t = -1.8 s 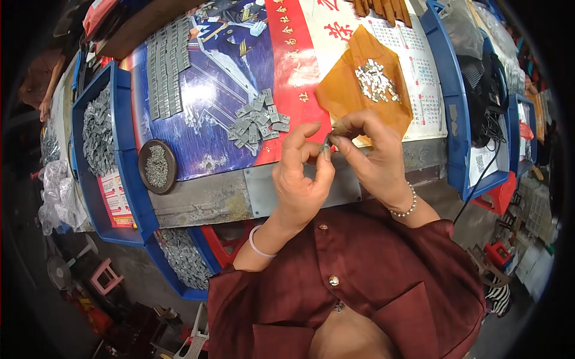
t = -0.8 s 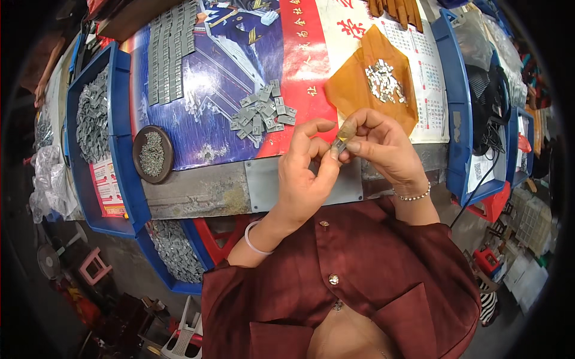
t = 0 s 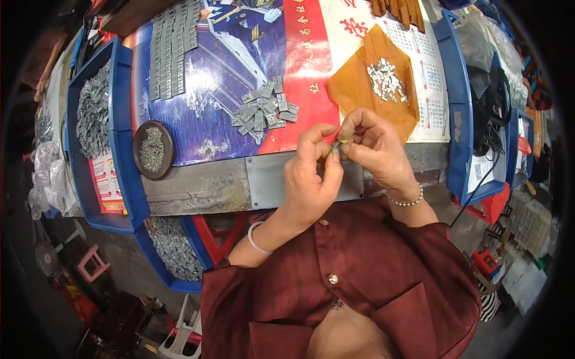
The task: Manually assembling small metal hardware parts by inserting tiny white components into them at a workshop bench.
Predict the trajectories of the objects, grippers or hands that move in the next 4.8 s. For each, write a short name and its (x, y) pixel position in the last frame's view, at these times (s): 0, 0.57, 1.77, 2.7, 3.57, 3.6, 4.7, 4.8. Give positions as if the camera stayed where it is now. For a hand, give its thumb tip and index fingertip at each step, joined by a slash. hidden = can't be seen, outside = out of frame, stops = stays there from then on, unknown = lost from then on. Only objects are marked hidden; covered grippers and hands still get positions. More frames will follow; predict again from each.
small gray rectangular metal part: (337, 144) (326, 154) (192, 52) stops
small gray rectangular metal part: (288, 117) (288, 117) (288, 117) (289, 116) (284, 116) (284, 126) (318, 167) (320, 167)
left hand: (332, 155)/(328, 126) (318, 161)/(310, 126) (256, 175)/(232, 163) (264, 168)/(263, 159) (269, 154)/(265, 141) (268, 153)/(263, 139) (311, 165)/(309, 145) (313, 164)/(312, 146)
right hand: (344, 148)/(344, 134) (345, 147)/(342, 132) (205, 50)/(201, 45) (303, 123)/(300, 113) (296, 126)/(290, 116) (298, 132)/(291, 120) (354, 136)/(353, 127) (386, 113)/(387, 105)

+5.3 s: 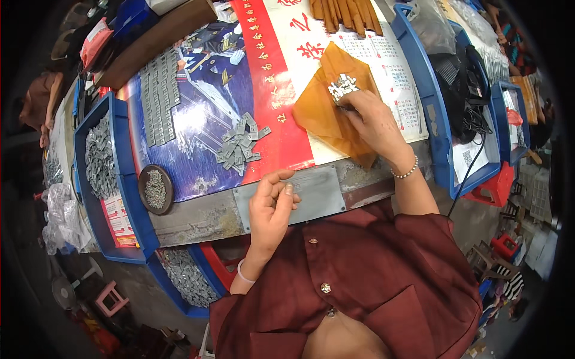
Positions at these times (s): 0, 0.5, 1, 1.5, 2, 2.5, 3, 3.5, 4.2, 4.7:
small gray rectangular metal part: (293, 189) (297, 190) (317, 180) (309, 184) (303, 183) (293, 173) (288, 174) (284, 175) (291, 178) (293, 176)
tiny white insert: hidden (338, 101) (328, 140) (311, 164) (305, 169) (298, 170) (295, 169) (290, 167) hidden hidden
left hand: (289, 187)/(290, 174) (294, 187)/(295, 174) (308, 168)/(318, 169) (301, 170)/(309, 170) (300, 179)/(303, 171) (292, 179)/(286, 159) (291, 181)/(281, 158) (289, 182)/(277, 163) (296, 184)/(289, 161) (296, 182)/(289, 159)
right hand: (352, 112)/(348, 103) (349, 107)/(348, 100) (340, 138)/(339, 127) (324, 164)/(320, 153) (311, 168)/(314, 155) (303, 171)/(308, 162) (302, 170)/(305, 161) (298, 174)/(298, 165) (297, 169)/(298, 158) (305, 173)/(301, 163)

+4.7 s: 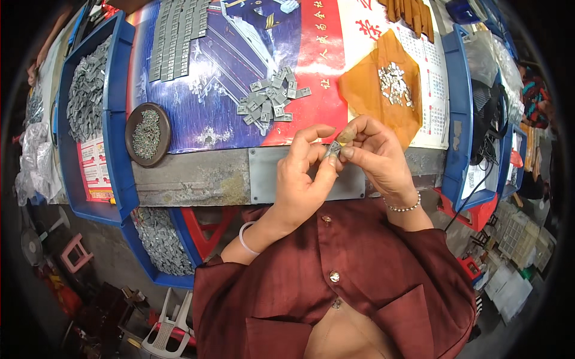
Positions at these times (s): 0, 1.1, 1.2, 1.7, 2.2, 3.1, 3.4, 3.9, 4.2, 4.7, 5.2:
small gray rectangular metal part: (333, 150) (330, 148) (330, 148) (328, 148) (325, 150) (318, 164) (314, 166) (303, 167) (286, 178) (235, 54) (201, 39)
left hand: (331, 157)/(327, 130) (325, 156)/(322, 128) (324, 156)/(323, 128) (325, 157)/(323, 129) (325, 158)/(320, 126) (318, 172)/(311, 139) (316, 172)/(308, 139) (304, 173)/(298, 136) (294, 177)/(290, 136) (224, 157)/(212, 136) (239, 163)/(221, 149)
right hand: (346, 150)/(344, 138) (340, 149)/(340, 134) (340, 149)/(340, 135) (337, 146)/(337, 132) (332, 139)/(334, 129) (328, 163)/(328, 151) (320, 166)/(321, 156) (313, 161)/(312, 148) (311, 184)/(293, 172) (245, 61)/(235, 52) (214, 39)/(213, 29)

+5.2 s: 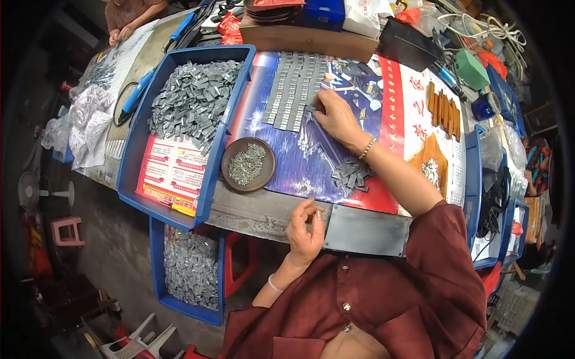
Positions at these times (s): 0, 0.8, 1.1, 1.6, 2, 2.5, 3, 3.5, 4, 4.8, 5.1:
small gray rectangular metal part: (375, 172) (375, 172) (375, 172) (375, 172) (374, 172) (374, 172) (393, 218) (384, 228) (376, 228) (374, 234) (375, 236)
left hand: (318, 214)/(309, 199) (436, 341)/(445, 332) (440, 330)/(451, 320) (386, 203)/(392, 193) (372, 177)/(379, 165) (368, 177)/(382, 157) (384, 224)/(388, 194) (383, 225)/(382, 215) (375, 228)/(373, 219) (373, 231)/(372, 223) (375, 233)/(374, 225)
right hand: (319, 112)/(320, 104) (266, 267)/(268, 267) (282, 274)/(287, 271) (363, 256)/(357, 254) (372, 268)/(366, 262) (391, 250)/(387, 243) (401, 222)/(404, 211) (419, 204)/(421, 199) (426, 187)/(428, 184) stops

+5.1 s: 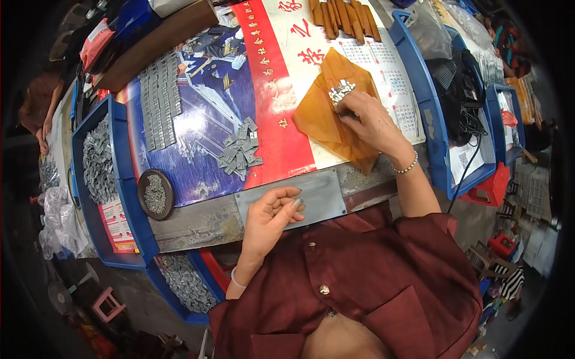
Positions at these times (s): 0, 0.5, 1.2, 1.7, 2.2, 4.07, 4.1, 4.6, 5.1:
small gray rectangular metal part: (299, 206) (305, 208) (304, 193) (302, 189) (303, 184) (285, 183) (285, 183) (287, 186) (280, 187)
tiny white insert: hidden (337, 111) (296, 176) (306, 160) (303, 176) (286, 178) (286, 178) (287, 181) (282, 184)
left hand: (295, 203)/(296, 191) (301, 204)/(303, 193) (300, 188)/(302, 181) (297, 188)/(299, 178) (300, 185)/(300, 179) (288, 187)/(272, 168) (288, 186)/(273, 167) (290, 187)/(273, 168) (277, 195)/(262, 170)
right hand: (348, 117)/(347, 111) (346, 119)/(343, 111) (302, 181)/(301, 171) (311, 163)/(307, 160) (313, 176)/(308, 160) (289, 175)/(291, 166) (289, 175)/(291, 166) (289, 177)/(291, 166) (292, 183)/(289, 167)

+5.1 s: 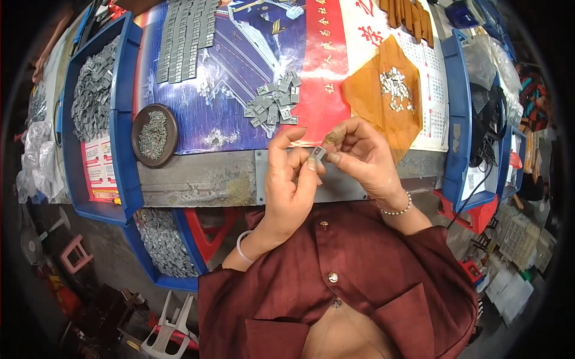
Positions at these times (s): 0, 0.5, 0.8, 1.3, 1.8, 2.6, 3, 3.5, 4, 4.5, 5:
small gray rectangular metal part: (317, 154) (315, 160) (300, 168) (235, 57) (206, 50) stops
small gray rectangular metal part: hidden hidden hidden hidden hidden (296, 81) (296, 77) (303, 100) (307, 144) (317, 156) (324, 159)
left hand: (311, 162)/(300, 131) (307, 166)/(300, 132) (299, 166)/(291, 132) (245, 164)/(222, 149) (247, 169)/(226, 161) (241, 166)/(227, 154) (237, 165)/(225, 153) (279, 141)/(269, 117) (296, 149)/(295, 134) (314, 157)/(316, 148) (322, 160)/(324, 152)
right hand: (333, 153)/(333, 135) (327, 158)/(327, 135) (319, 170)/(306, 156) (244, 60)/(242, 46) (216, 52)/(213, 41) (321, 85)/(318, 73) (306, 86)/(293, 67) (313, 113)/(307, 78) (317, 148)/(314, 126) (416, 112)/(416, 104) (400, 112)/(402, 104)

